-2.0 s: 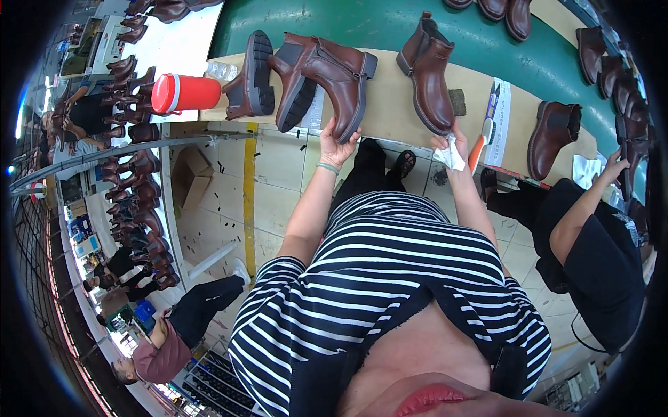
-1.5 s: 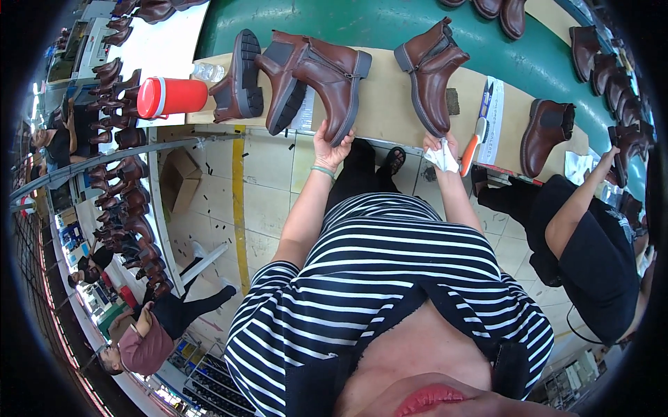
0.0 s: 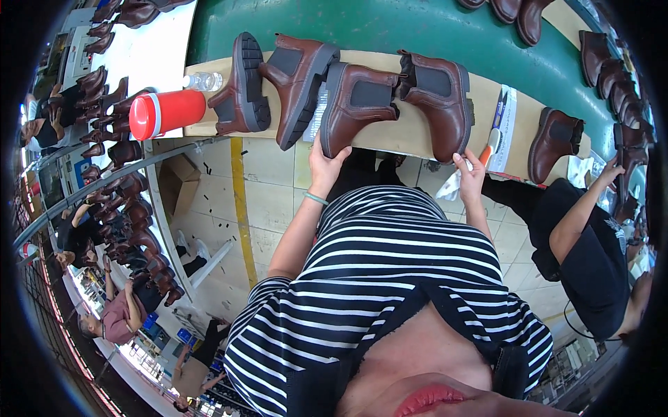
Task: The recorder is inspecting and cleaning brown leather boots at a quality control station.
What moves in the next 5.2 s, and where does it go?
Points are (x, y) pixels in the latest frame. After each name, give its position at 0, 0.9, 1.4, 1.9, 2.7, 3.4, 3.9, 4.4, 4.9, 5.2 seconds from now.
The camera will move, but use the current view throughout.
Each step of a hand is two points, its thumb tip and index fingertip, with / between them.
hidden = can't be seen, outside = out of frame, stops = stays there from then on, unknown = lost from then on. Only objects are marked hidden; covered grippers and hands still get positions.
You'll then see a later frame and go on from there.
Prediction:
brown leather ankle boot: (353, 104) (358, 104) (371, 92) (396, 90) outside outside outside outside outside outside
brown leather ankle boot: (438, 101) (431, 101) (445, 101) (464, 107) (427, 5) outside outside stops
white cloth: (451, 185) (467, 159) (475, 134) (506, 134) (465, 33) outside (425, 24) (450, 129) (440, 143) (449, 125)
left hand: (350, 149)/(325, 126) (352, 111)/(336, 102) (361, 99)/(355, 80) (399, 65)/(428, 41) outside outside outside outside outside outside
right hand: (455, 155)/(457, 146) (456, 121)/(458, 114) (469, 94)/(461, 84) (505, 126)/(469, 47) outside outside outside (441, 96)/(436, 87) (444, 112)/(440, 104) (444, 92)/(436, 82)

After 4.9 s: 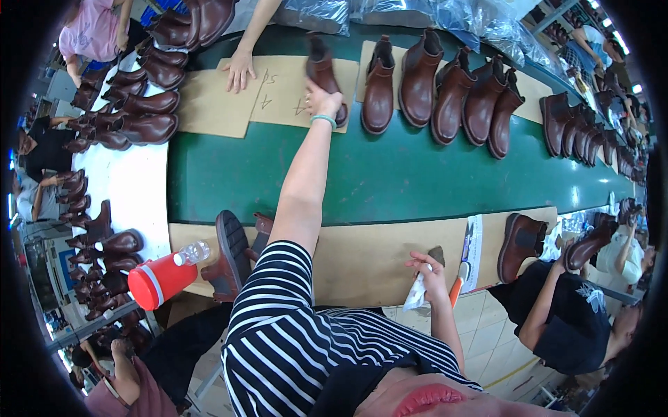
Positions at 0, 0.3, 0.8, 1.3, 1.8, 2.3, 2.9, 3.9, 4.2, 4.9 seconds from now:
brown leather ankle boot: (325, 79) (356, 80) (356, 151) (356, 151) (356, 151) (356, 151) (356, 151) hidden hidden hidden
brown leather ankle boot: (262, 236) (262, 236) (262, 236) (286, 252) (317, 277) (359, 264) (363, 266) (370, 271) stops
white cloth: (415, 292) (421, 283) (414, 284) (429, 286) (434, 286) (437, 281) (405, 258) (418, 272) (434, 279) (430, 276)
small brown rubber cleaning block: (436, 255) (436, 255) (436, 255) (436, 255) (436, 255) (433, 253) (377, 228) (396, 238) (408, 247) (404, 242)
left hand: (338, 99)/(302, 82) (363, 105)/(339, 86) (289, 295)/(287, 289) (276, 248)/(261, 240) (305, 270)/(293, 253) (345, 248)/(317, 223) (371, 215)/(372, 213) (383, 223)/(383, 223) stops
right hand: (416, 264)/(412, 255) (415, 255)/(407, 244) (407, 267)/(401, 260) (415, 277)/(412, 271) (430, 265)/(427, 258) (436, 255)/(445, 249) (389, 230)/(387, 219) (404, 245)/(402, 235) (413, 248)/(411, 235) (411, 242)/(408, 232)

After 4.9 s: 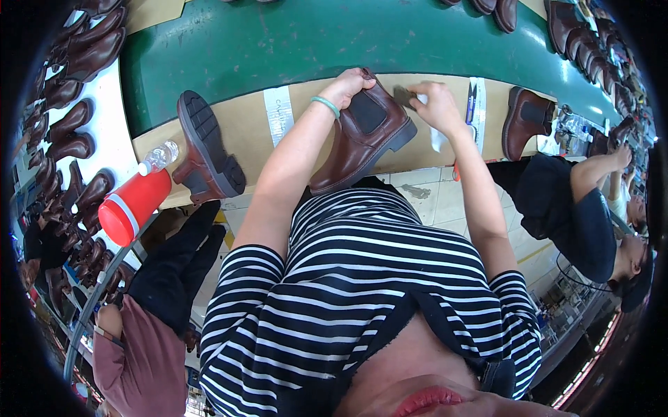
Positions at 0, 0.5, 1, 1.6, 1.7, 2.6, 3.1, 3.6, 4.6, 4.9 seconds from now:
white cloth: (436, 138) (433, 139) (459, 144) (419, 124) (424, 127) (471, 149) (447, 154) (439, 132) (445, 123) (436, 124)
small brown rubber cleaning block: (404, 96) (399, 94) (434, 103) (437, 104) (437, 104) (437, 104) (437, 104) (437, 104) (434, 85) (329, 106)
left hand: (378, 81)/(376, 80) (376, 81)/(375, 80) (377, 80)/(376, 79) (377, 80)/(377, 77) (378, 79)/(379, 77) (329, 57)/(333, 55) (312, 168)/(314, 174) (317, 124)/(309, 108) (338, 104)/(345, 90) (338, 92)/(347, 86)
right hand: (412, 96)/(408, 85) (410, 101)/(407, 90) (440, 107)/(440, 96) (391, 88)/(391, 88) (389, 86)/(389, 86) (464, 108)/(465, 121) (441, 118)/(455, 109) (440, 104)/(441, 95) (431, 93)/(441, 80) (347, 105)/(332, 95)

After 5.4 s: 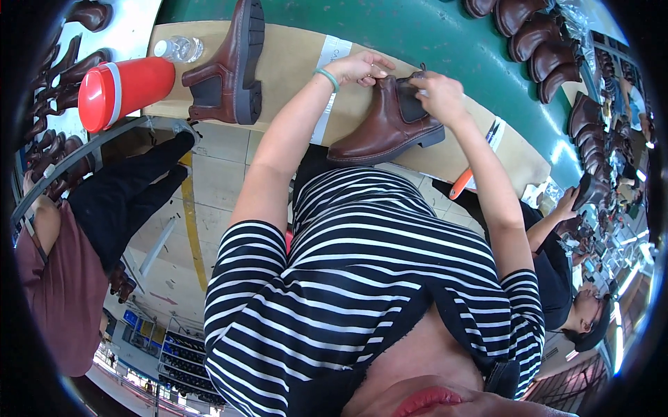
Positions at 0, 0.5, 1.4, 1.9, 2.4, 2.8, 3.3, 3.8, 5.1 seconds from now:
white cloth: (446, 132) (432, 126) hidden hidden (430, 140) (444, 144) (422, 130) (440, 148) (434, 149)
small brown rubber cleaning block: (409, 84) (392, 79) (406, 88) (384, 84) (388, 91) (406, 94) (385, 84) (404, 95) (405, 95)
right hand: (415, 94)/(408, 81) (405, 90)/(398, 75) (412, 98)/(402, 85) (396, 95)/(387, 79) (403, 101)/(397, 88) (409, 102)/(403, 89) (398, 96)/(391, 82) (408, 107)/(406, 95) (408, 102)/(408, 91)

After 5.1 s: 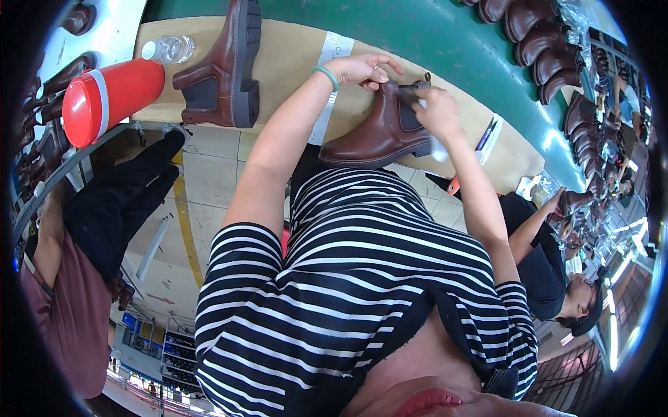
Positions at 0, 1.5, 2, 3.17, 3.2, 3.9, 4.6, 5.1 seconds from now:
brown leather ankle boot: (383, 130) (381, 133) (382, 135) (390, 125) (389, 125) (397, 127) (397, 111) (404, 128)
white cloth: (438, 150) (434, 145) (430, 150) (454, 171) (454, 170) (456, 164) (459, 149) (456, 143)
small brown rubber cleaning block: (409, 95) (396, 93) (393, 97) (454, 126) (452, 124) (462, 129) hidden hidden
left hand: (390, 82)/(404, 76) (391, 87)/(398, 85) (390, 88)/(396, 86) (394, 91)/(399, 81) (392, 91)/(397, 79) (406, 85)/(421, 76) (392, 99)/(381, 87) (408, 119)/(403, 104)
right hand: (413, 102)/(413, 91) (404, 103)/(401, 90) (405, 109)/(400, 96) (450, 133)/(459, 128) (449, 132)/(458, 128) (460, 134)/(472, 128) (456, 124)/(447, 114) (448, 116)/(445, 104)

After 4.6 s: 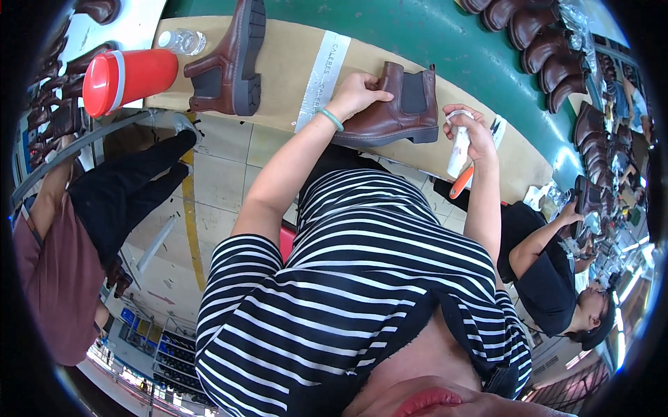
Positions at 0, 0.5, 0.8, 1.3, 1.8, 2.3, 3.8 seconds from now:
brown leather ankle boot: (397, 109) (400, 122) (381, 97) (398, 107) stops
white cloth: (458, 146) (452, 134) (462, 127) (451, 156) (460, 139) (440, 112) (436, 119)
small brown rubber cleaning block: hidden hidden hidden (461, 126) (459, 98) (420, 66) (409, 64)
left hand: (391, 97)/(382, 87) (404, 112)/(400, 98) (393, 70)/(385, 58) (406, 75)/(390, 48) (402, 58)/(395, 61) (396, 50)/(394, 52) (398, 53)/(397, 55)
right hand: (454, 120)/(446, 110) (442, 106)/(440, 96) (459, 106)/(459, 99) (457, 132)/(473, 126) (459, 104)/(465, 92) (433, 74)/(431, 64) (434, 77)/(429, 63)

